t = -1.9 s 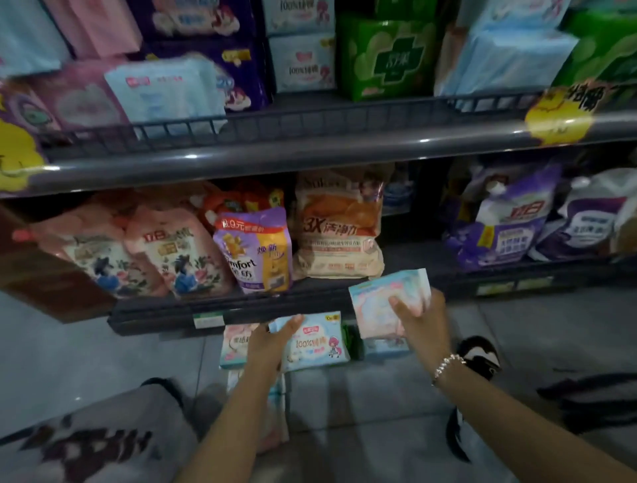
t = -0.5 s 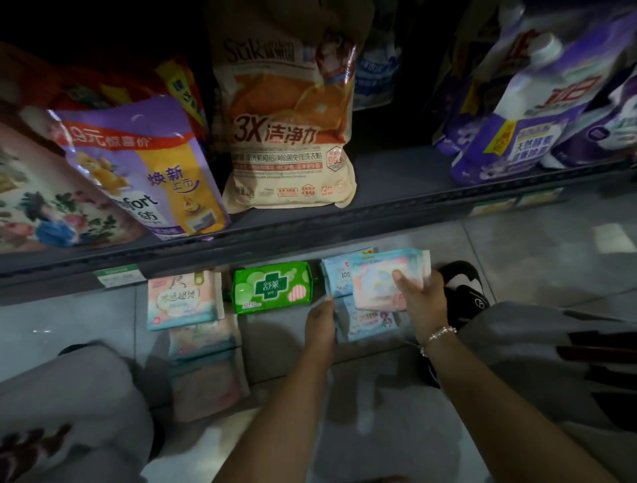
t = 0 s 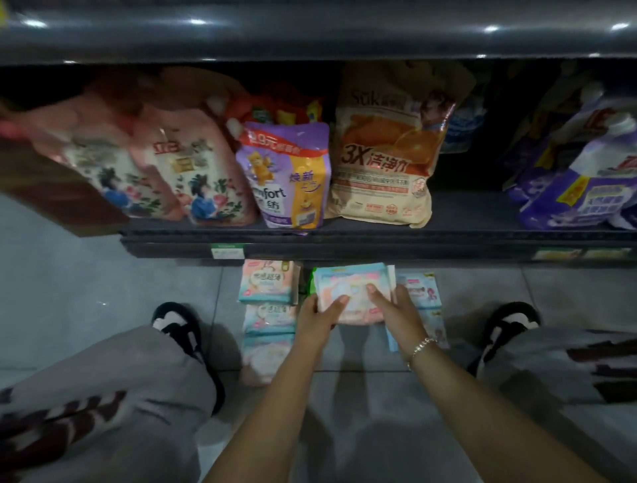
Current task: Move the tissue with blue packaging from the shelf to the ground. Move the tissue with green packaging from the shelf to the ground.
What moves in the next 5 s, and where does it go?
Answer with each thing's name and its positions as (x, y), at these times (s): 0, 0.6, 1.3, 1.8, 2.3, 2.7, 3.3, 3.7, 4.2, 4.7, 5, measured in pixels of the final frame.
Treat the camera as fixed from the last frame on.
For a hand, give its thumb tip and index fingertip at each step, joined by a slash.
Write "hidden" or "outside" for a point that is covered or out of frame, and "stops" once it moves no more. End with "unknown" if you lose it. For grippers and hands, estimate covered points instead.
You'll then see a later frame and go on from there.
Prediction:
pink and teal tissue pack: (355, 294) (263, 327) stops
left hand: (347, 299)/(342, 297) (255, 332)/(253, 331) (244, 277)/(230, 263) outside outside outside outside outside unknown
right hand: (365, 288)/(372, 290) (281, 332)/(281, 329) (295, 283)/(305, 262) outside outside outside outside outside outside outside outside

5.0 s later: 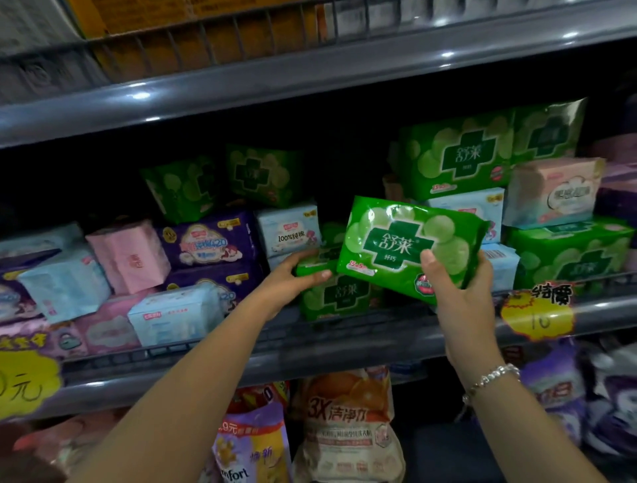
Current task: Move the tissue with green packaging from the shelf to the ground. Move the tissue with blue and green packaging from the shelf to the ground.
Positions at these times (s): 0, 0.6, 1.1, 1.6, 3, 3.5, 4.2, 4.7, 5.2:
green tissue pack: (410, 248) (396, 266) (377, 463) outside outside outside outside stops
green tissue pack: (338, 288) (238, 301) outside outside outside stops
left hand: (331, 273)/(319, 252) (243, 260)/(233, 245) (212, 472)/(216, 469) outside outside outside outside (320, 388)/(332, 374) (442, 265)/(415, 247)
right hand: (423, 254)/(455, 239) (431, 270)/(439, 251) (415, 445)/(424, 392) outside outside outside outside (368, 382)/(367, 352) (479, 287)/(502, 262)

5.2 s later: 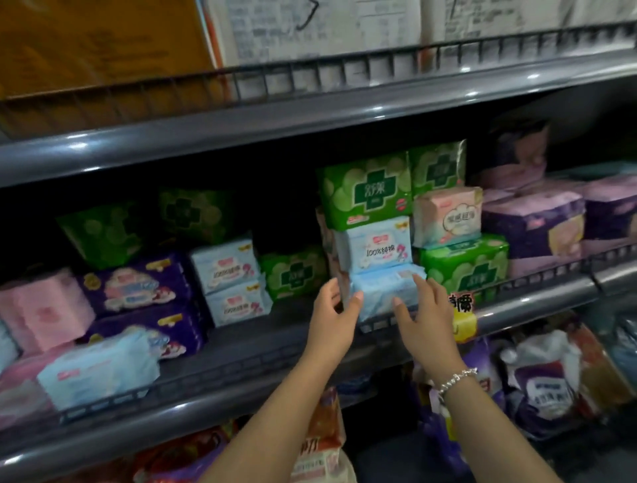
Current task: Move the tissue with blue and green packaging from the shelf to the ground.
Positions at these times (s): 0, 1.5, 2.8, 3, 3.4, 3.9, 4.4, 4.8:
green tissue pack: (366, 190) (330, 196) outside outside outside outside outside outside
light blue tissue pack: (373, 245) (355, 259) outside outside outside outside outside outside
left hand: (360, 288)/(340, 273) (312, 211)/(291, 215) outside outside outside outside outside outside
right hand: (395, 304)/(413, 280) (383, 274)/(405, 248) outside outside outside outside outside outside

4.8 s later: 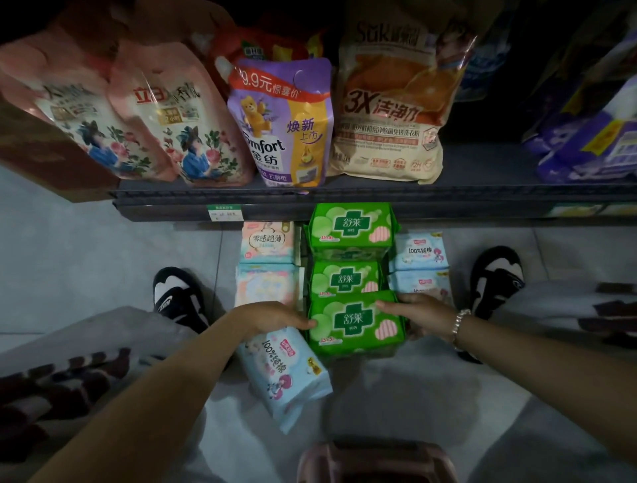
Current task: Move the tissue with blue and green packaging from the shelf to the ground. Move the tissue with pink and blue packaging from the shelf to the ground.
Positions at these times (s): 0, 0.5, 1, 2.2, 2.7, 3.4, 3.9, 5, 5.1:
light blue tissue pack: (285, 374) (300, 365) (299, 339) (439, 251) (435, 236) stops
left hand: (312, 324)/(307, 330) (313, 318)/(305, 329) (307, 293)/(302, 302) (427, 251)/(413, 247) (428, 243)/(413, 232) outside outside unknown
right hand: (375, 305)/(376, 312) (369, 312)/(371, 317) (357, 295)/(361, 303) (456, 237)/(451, 243) (450, 236)/(453, 227) outside outside unknown

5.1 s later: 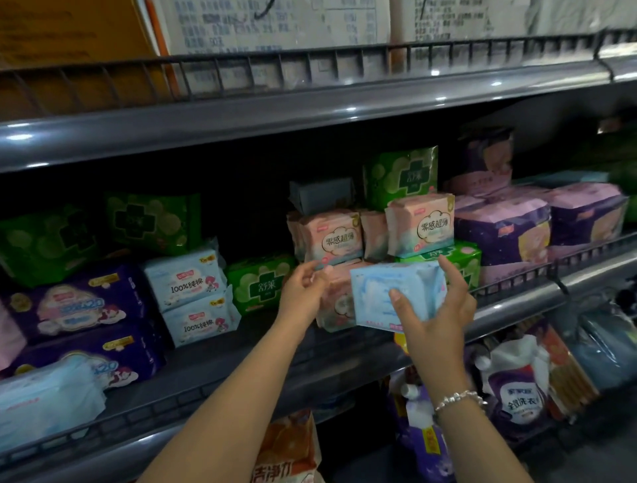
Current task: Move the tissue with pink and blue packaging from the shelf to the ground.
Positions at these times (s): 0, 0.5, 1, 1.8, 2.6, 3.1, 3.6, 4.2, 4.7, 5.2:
light blue tissue pack: (398, 295) (393, 295) (323, 355) outside outside outside outside outside outside outside
pink and teal tissue pack: (338, 296) (332, 294) (236, 338) outside outside outside outside stops
left hand: (328, 265)/(321, 258) (329, 287)/(310, 281) (218, 325)/(194, 318) outside outside outside outside outside outside outside
right hand: (391, 294)/(435, 257) (386, 295)/(428, 262) (331, 332)/(372, 299) outside outside outside outside outside outside outside

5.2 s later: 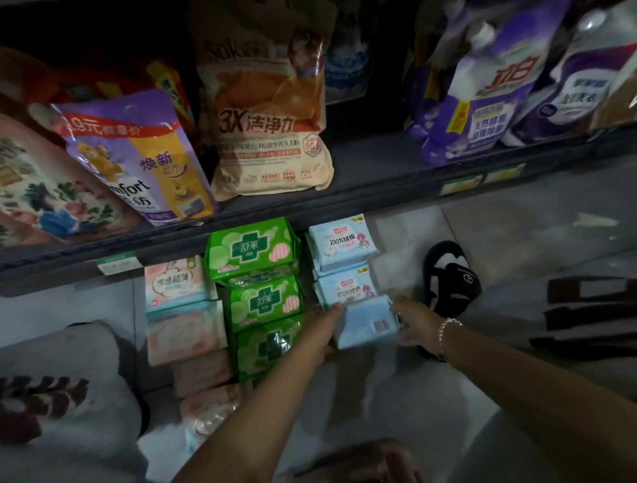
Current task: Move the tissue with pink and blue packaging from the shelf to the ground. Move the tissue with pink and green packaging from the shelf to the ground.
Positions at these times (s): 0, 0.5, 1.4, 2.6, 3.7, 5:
light blue tissue pack: (365, 321) (362, 334) (366, 336) hidden hidden hidden
left hand: (342, 304)/(343, 308) (347, 332)/(347, 333) (343, 298)/(335, 293) outside outside outside
right hand: (390, 307)/(383, 311) (381, 336)/(385, 336) (370, 296)/(368, 293) outside outside outside

